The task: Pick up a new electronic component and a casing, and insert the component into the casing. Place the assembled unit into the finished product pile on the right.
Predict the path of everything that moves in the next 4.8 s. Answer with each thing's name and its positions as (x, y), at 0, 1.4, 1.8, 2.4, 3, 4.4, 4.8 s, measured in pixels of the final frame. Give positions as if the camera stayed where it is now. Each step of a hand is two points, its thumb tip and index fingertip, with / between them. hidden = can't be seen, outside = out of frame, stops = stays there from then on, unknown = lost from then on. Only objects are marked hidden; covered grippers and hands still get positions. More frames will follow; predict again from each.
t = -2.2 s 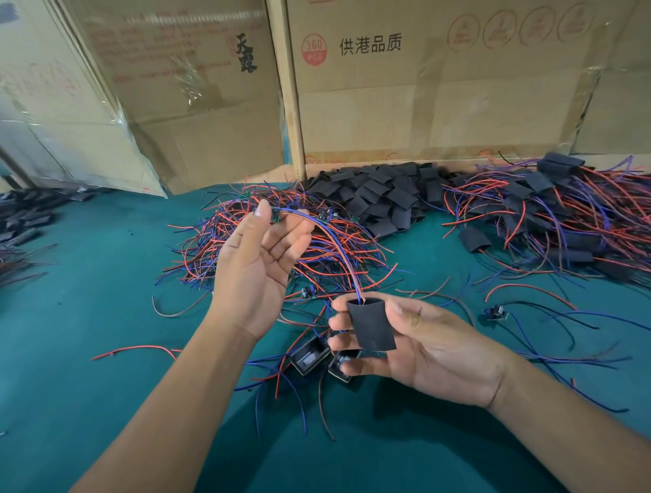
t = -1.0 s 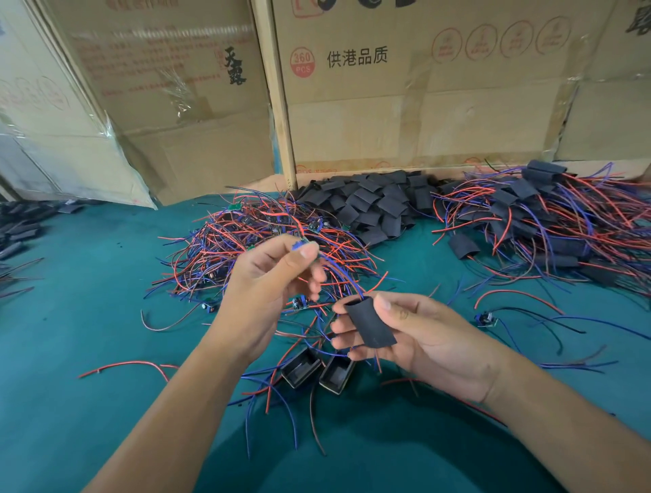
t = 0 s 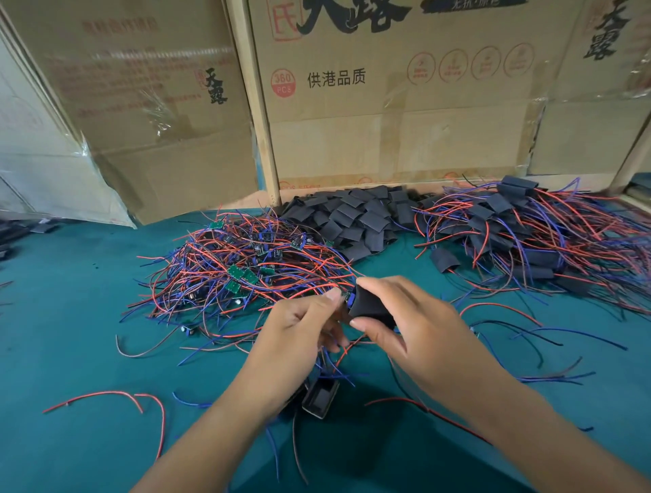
black sleeve casing: (371, 305) (428, 213) hidden hidden hidden hidden hidden
small circuit board with red and blue wires: (349, 301) (422, 215) hidden hidden hidden hidden hidden
small circuit board with red and blue wires: hidden hidden hidden hidden (264, 238) (279, 261) (366, 276)
black sleeve casing: hidden hidden hidden hidden hidden (387, 264) (381, 296)
left hand: (341, 292)/(356, 326) (332, 297)/(352, 307) (277, 287)/(272, 306) (210, 284)/(206, 287) (261, 257)/(279, 238) (276, 253)/(309, 250) (366, 268)/(391, 268)
right hand: (357, 320)/(361, 288) (432, 207)/(430, 198) (495, 189)/(496, 186) (221, 277)/(241, 258) (264, 226)/(261, 249) (396, 263)/(400, 274) (399, 309)/(385, 305)

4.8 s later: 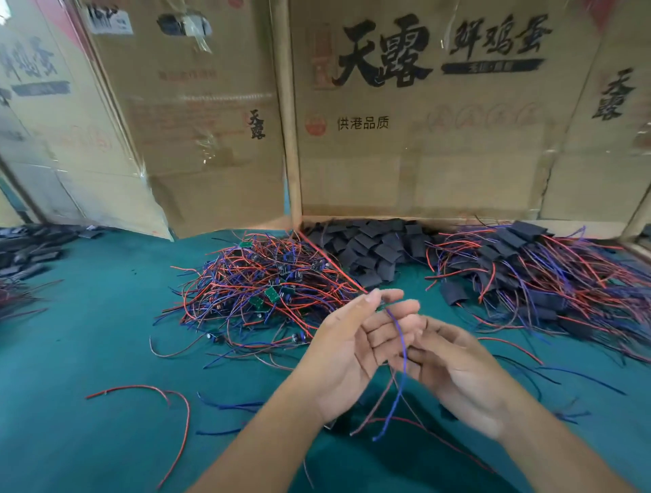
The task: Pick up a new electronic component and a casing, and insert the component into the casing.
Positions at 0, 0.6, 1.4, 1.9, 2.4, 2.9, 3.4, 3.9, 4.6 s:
small circuit board with red and blue wires: (378, 302) (291, 267) (305, 263) (289, 264) (317, 276) (313, 275) (324, 317) (400, 360) (396, 352)
black sleeve casing: (391, 322) (379, 371) (373, 381) (378, 377) (403, 367) hidden hidden hidden (414, 349)
left hand: (379, 295)/(401, 298) (287, 262)/(303, 250) (300, 262)/(318, 244) (296, 263)/(308, 246) (327, 274)/(338, 265) (321, 273)/(330, 264) (313, 302)/(319, 303) (402, 352)/(397, 366) (370, 314)/(361, 345)
right hand: (406, 334)/(394, 329) (387, 379)/(370, 363) (378, 386)/(337, 369) (382, 379)/(345, 368) (388, 345)/(369, 363) (374, 353)/(353, 370) (390, 352)/(400, 378) (389, 369)/(404, 394) (395, 357)/(394, 303)

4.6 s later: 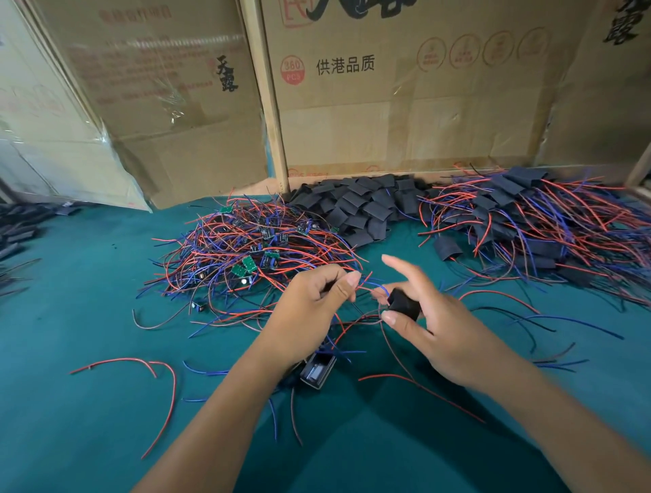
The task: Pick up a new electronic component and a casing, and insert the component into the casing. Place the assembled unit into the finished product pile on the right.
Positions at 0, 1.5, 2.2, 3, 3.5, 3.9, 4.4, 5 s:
small circuit board with red and blue wires: (384, 309) (316, 316) (347, 299) (363, 307) (370, 310) (368, 318) (377, 319) hidden
black sleeve casing: (404, 305) (387, 317) (393, 306) (385, 309) (386, 310) (381, 318) (390, 319) hidden
left hand: (356, 272)/(348, 304) (313, 316)/(314, 300) (352, 299)/(350, 293) (370, 311)/(361, 304) (364, 314)/(363, 308) (363, 312)/(357, 328) (371, 315)/(362, 328) (308, 263)/(301, 246)
right hand: (384, 315)/(381, 258) (372, 323)/(372, 300) (375, 313)/(375, 287) (370, 321)/(371, 295) (372, 322)/(370, 296) (367, 331)/(364, 305) (377, 321)/(377, 321) (508, 148)/(520, 152)

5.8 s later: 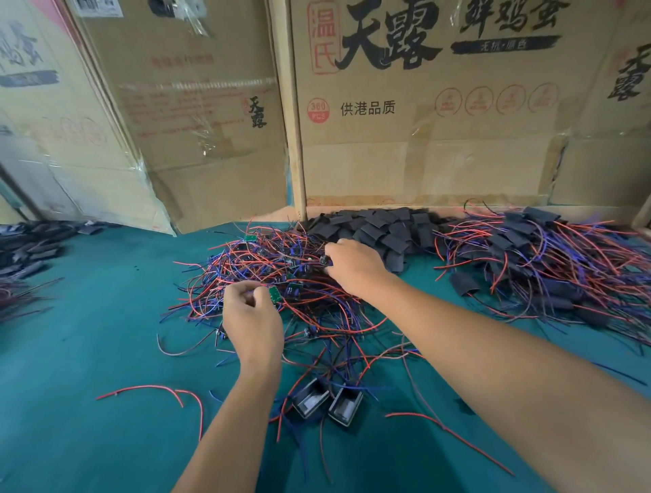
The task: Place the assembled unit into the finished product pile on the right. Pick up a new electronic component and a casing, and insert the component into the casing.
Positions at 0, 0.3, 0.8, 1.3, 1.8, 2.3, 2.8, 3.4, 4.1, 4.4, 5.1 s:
small circuit board with red and blue wires: (327, 260) (343, 243) (342, 276) (289, 261) (298, 266) (303, 267) (312, 270) (318, 271) (319, 275) (330, 279) (415, 317)
black sleeve casing: hidden hidden hidden hidden hidden hidden (418, 318) (424, 340) (419, 344) (421, 341) (429, 326)
left hand: (254, 290)/(260, 286) (299, 281)/(306, 284) (347, 283)/(354, 286) (297, 267)/(300, 274) (308, 271)/(309, 282) (312, 273)/(315, 281) (311, 270)/(321, 267) (317, 270)/(330, 264) (316, 271)/(328, 268) (324, 275)/(337, 273) (414, 312)/(425, 320)
right hand: (325, 263)/(331, 255) (339, 249)/(347, 244) (342, 294)/(346, 275) (381, 259)/(381, 267) (374, 254)/(382, 247) (370, 251)/(401, 254) (423, 330)/(410, 309) (420, 356)/(417, 329) (414, 359)/(411, 330) (416, 357)/(413, 327) (423, 342)/(423, 310)

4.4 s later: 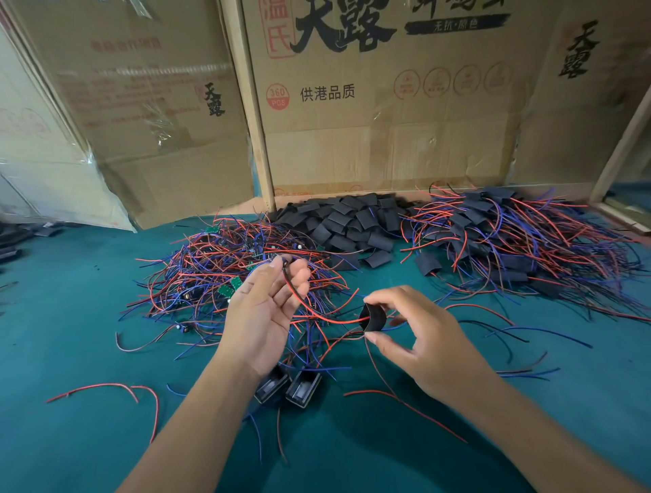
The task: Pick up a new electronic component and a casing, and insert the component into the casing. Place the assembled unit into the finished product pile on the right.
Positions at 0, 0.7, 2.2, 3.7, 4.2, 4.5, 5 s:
small circuit board with red and blue wires: (285, 262) (365, 294) (360, 299) (363, 316) (446, 179) hidden hidden
black sleeve casing: (373, 317) (381, 302) (383, 302) (375, 318) (451, 179) hidden hidden
left hand: (277, 259)/(293, 257) (361, 288)/(373, 296) (358, 297)/(350, 310) (369, 313)/(357, 326) (335, 285)/(337, 301) (339, 287)/(338, 308) (344, 335)/(329, 341)
right hand: (369, 334)/(364, 304) (375, 318)/(375, 287) (383, 314)/(380, 284) (373, 329)/(372, 302) (446, 183)/(456, 167) (387, 219)/(392, 204) (223, 283)/(245, 264)

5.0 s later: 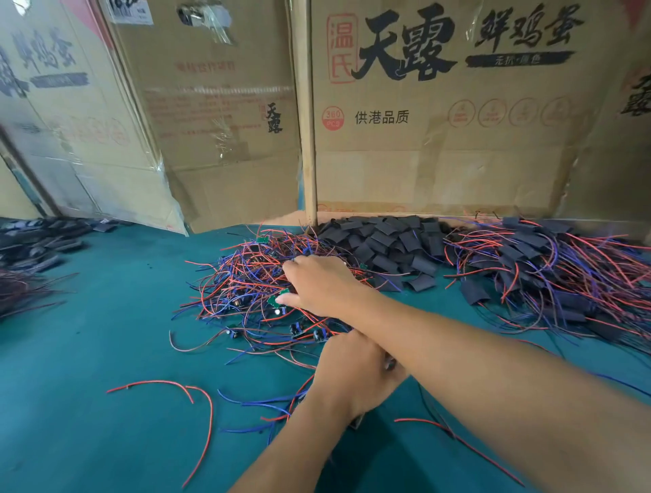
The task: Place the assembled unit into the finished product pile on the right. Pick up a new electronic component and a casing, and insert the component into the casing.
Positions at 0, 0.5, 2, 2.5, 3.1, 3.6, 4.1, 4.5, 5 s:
small circuit board with red and blue wires: (277, 299) (288, 301) (333, 294) (345, 297) (370, 304) (363, 300) (320, 280) (313, 279) (321, 279)
black sleeve casing: hidden hidden hidden hidden (413, 313) (432, 340) (425, 362) (419, 376) (436, 359)
left hand: (400, 360)/(382, 363) (399, 355)/(386, 359) (353, 289)/(363, 294) (365, 292)/(373, 303) (402, 321)/(412, 322) (390, 316)/(401, 314) (324, 274)/(333, 273) (321, 274)/(333, 273) (328, 279)/(339, 278)
right hand: (275, 294)/(296, 277) (285, 300)/(299, 288) (386, 230)/(385, 227) (392, 252)/(406, 245) (408, 316)/(399, 318) (438, 347)/(421, 336) (432, 378)/(400, 358) (423, 389)/(386, 369) (450, 373)/(401, 350)

